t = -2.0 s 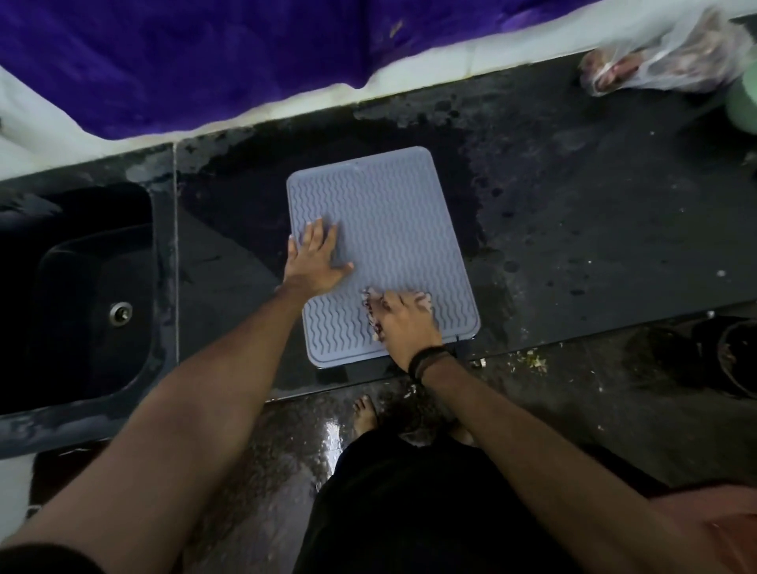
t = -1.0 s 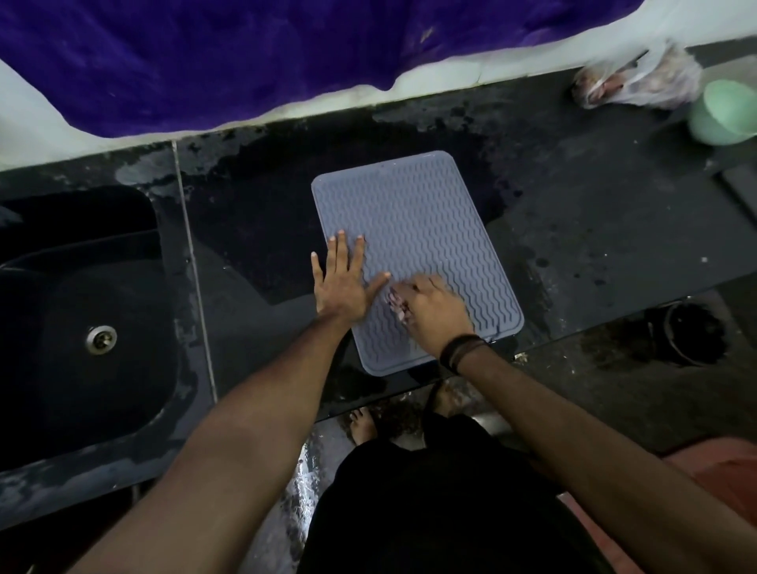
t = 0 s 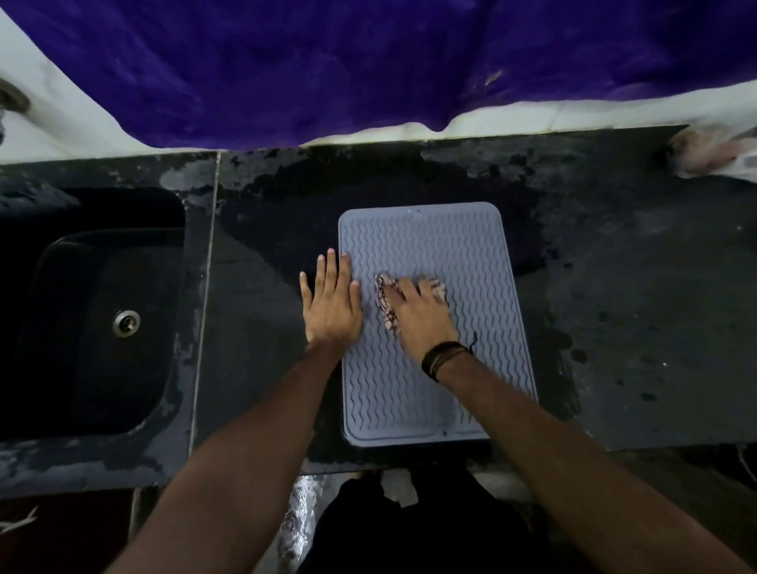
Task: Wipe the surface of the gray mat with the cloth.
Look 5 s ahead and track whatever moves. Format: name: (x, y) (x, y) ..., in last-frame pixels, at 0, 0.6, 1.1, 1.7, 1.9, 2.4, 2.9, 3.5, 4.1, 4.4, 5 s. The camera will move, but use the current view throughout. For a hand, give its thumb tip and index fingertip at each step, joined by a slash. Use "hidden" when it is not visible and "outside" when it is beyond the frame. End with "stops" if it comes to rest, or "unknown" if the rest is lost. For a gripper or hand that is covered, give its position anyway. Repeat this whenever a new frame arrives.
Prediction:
small patterned cloth: (407, 298) (370, 235) (426, 224) (425, 219) (347, 232) (439, 217) (428, 265) (446, 220) (508, 211) (387, 240) (402, 309)
right hand: (403, 326)/(392, 275) (364, 245)/(355, 219) (413, 241)/(418, 215) (412, 233)/(417, 212) (336, 243)/(335, 230) (431, 233)/(429, 206) (421, 286)/(414, 251) (432, 232)/(440, 214) (498, 226)/(508, 212) (374, 247)/(373, 238) (392, 332)/(388, 299)

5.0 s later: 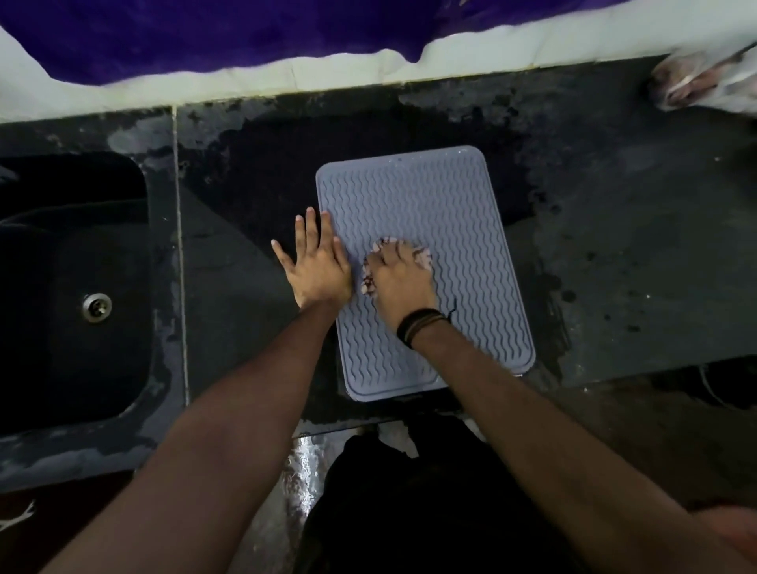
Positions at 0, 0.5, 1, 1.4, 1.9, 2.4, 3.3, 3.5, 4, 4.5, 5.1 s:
small patterned cloth: (393, 263) (450, 305) (458, 344) (449, 325) (423, 292) (376, 273) (459, 319) (477, 350) (494, 309) (456, 264) (436, 235)
left hand: (332, 239)/(319, 212) (339, 239)/(321, 216) (344, 237)/(322, 212) (369, 301)/(342, 261) (347, 317)/(329, 267) (352, 317)/(331, 272) (403, 326)/(384, 270) (420, 339)/(393, 277) (414, 344)/(390, 278) (417, 344)/(393, 278) (400, 297)/(367, 216)
right hand: (384, 287)/(377, 253) (438, 327)/(436, 287) (447, 364)/(440, 327) (444, 350)/(432, 320) (413, 318)/(403, 277) (369, 296)/(358, 262) (453, 351)/(449, 308) (462, 377)/(462, 333) (487, 338)/(480, 295) (452, 287)/(443, 255) (431, 250)/(431, 229)

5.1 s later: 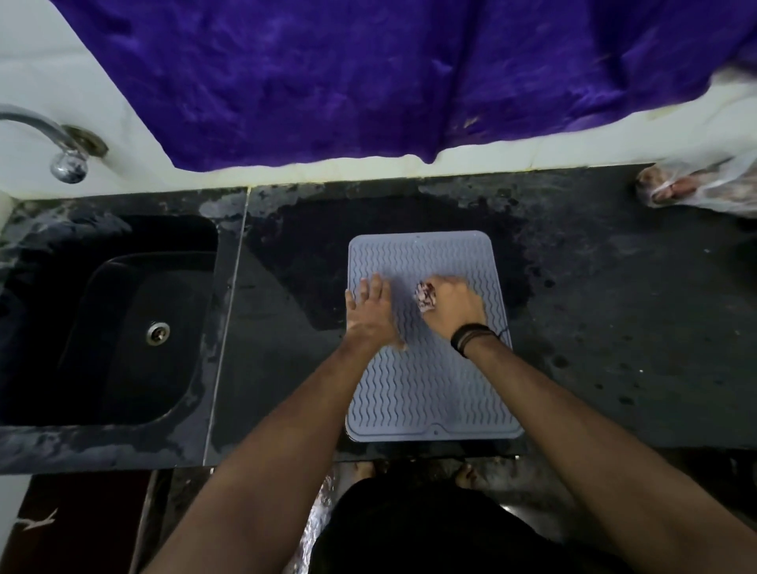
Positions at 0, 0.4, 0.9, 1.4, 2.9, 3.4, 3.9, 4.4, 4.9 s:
small patterned cloth: (435, 296) (381, 251) (457, 251) (464, 359) (499, 378) (508, 336) (479, 336) (465, 373) (438, 346)
left hand: (402, 346)/(381, 276) (397, 345)/(378, 276) (396, 346)/(375, 275) (397, 346)/(377, 276) (448, 344)/(426, 308) (447, 344)/(423, 306) (441, 345)/(420, 303) (434, 351)/(396, 305) (408, 344)/(371, 296)
right hand: (429, 308)/(431, 290) (377, 262)/(376, 244) (460, 265)/(450, 244) (459, 381)/(455, 346) (498, 402)/(489, 371) (506, 357)/(496, 326) (471, 353)/(466, 322) (454, 392)/(447, 363) (428, 363)/(423, 337)

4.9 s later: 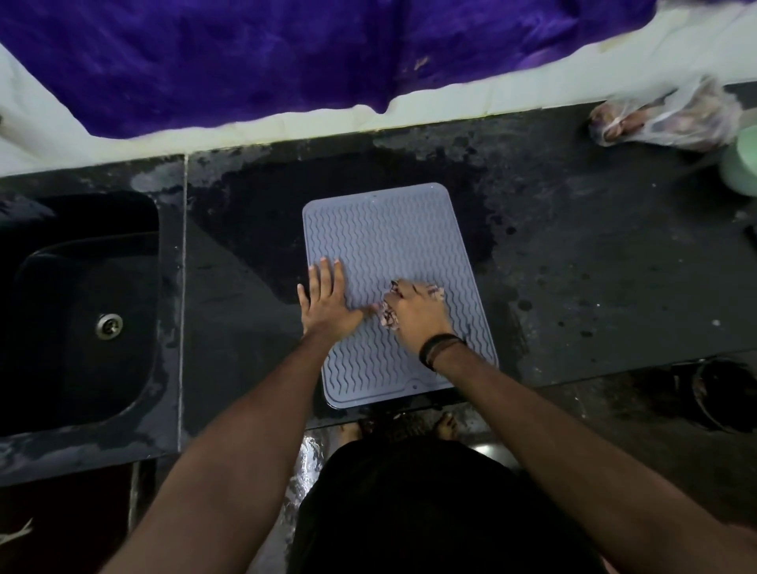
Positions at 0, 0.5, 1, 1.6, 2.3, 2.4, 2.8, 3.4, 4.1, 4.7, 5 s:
small patterned cloth: (407, 303) (391, 282) (389, 292) (402, 323) (401, 351) (395, 341) (413, 381) (454, 381) (500, 369) (493, 347) (459, 318)
left hand: (377, 305)/(335, 260) (375, 307)/(336, 261) (377, 311)/(336, 260) (373, 314)/(337, 262) (361, 297)/(338, 268) (360, 296)/(338, 268) (360, 297)/(337, 268) (346, 316)/(321, 288) (433, 345)/(403, 306) (433, 346)/(403, 306) (415, 335)/(389, 300)
right hand: (399, 321)/(392, 296) (375, 303)/(379, 271) (381, 301)/(382, 277) (393, 340)/(390, 314) (383, 371)/(386, 335) (377, 366)/(379, 329) (409, 399)/(394, 363) (464, 400)/(437, 369) (500, 394)/(477, 358) (486, 369)/(475, 335) (456, 334)/(448, 304)

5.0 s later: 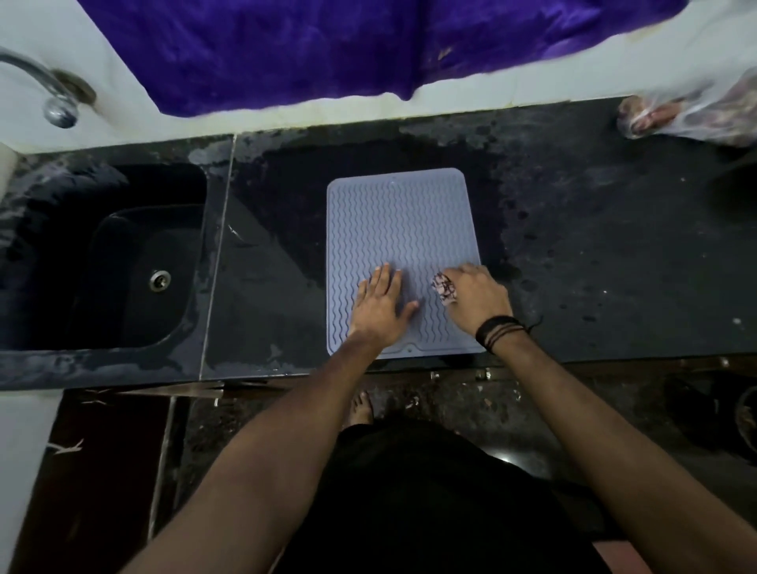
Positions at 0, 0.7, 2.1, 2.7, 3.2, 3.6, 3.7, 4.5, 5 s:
small patterned cloth: (455, 285) (424, 257) (395, 308) (375, 306) (392, 254) (404, 264) (404, 247) (406, 187) (384, 185)
left hand: (414, 300)/(395, 268) (350, 278)/(333, 241) (361, 289)/(347, 253) (357, 287)/(347, 252) (361, 288)/(348, 251) (384, 242)/(362, 209) stops
right hand: (451, 299)/(446, 272) (423, 257)/(426, 251) (382, 324)/(385, 292) (367, 321)/(364, 291) (391, 272)/(384, 243) (406, 280)/(393, 246) (405, 265)/(394, 232) (409, 190)/(401, 182) (379, 187)/(374, 181)

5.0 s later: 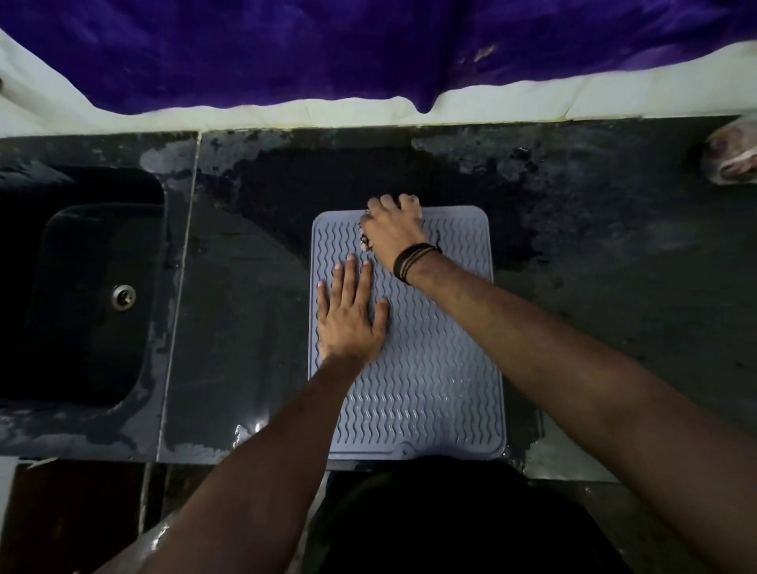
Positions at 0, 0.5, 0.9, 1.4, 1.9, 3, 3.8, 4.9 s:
small patterned cloth: (384, 228) (377, 215) (437, 228) (416, 225) (359, 219) (463, 329) (395, 388) (449, 390)
left hand: (379, 298)/(361, 262) (379, 297)/(360, 261) (379, 297)/(359, 261) (380, 298)/(360, 262) (380, 299)/(360, 265) (379, 299)/(359, 264) (379, 298)/(361, 263) (416, 352)/(395, 298)
right hand: (378, 234)/(373, 221) (380, 225)/(368, 204) (445, 234)/(441, 225) (415, 232)/(408, 219) (361, 222)/(350, 209) (456, 354)/(461, 318) (379, 400)/(385, 365) (440, 403)/(443, 371)

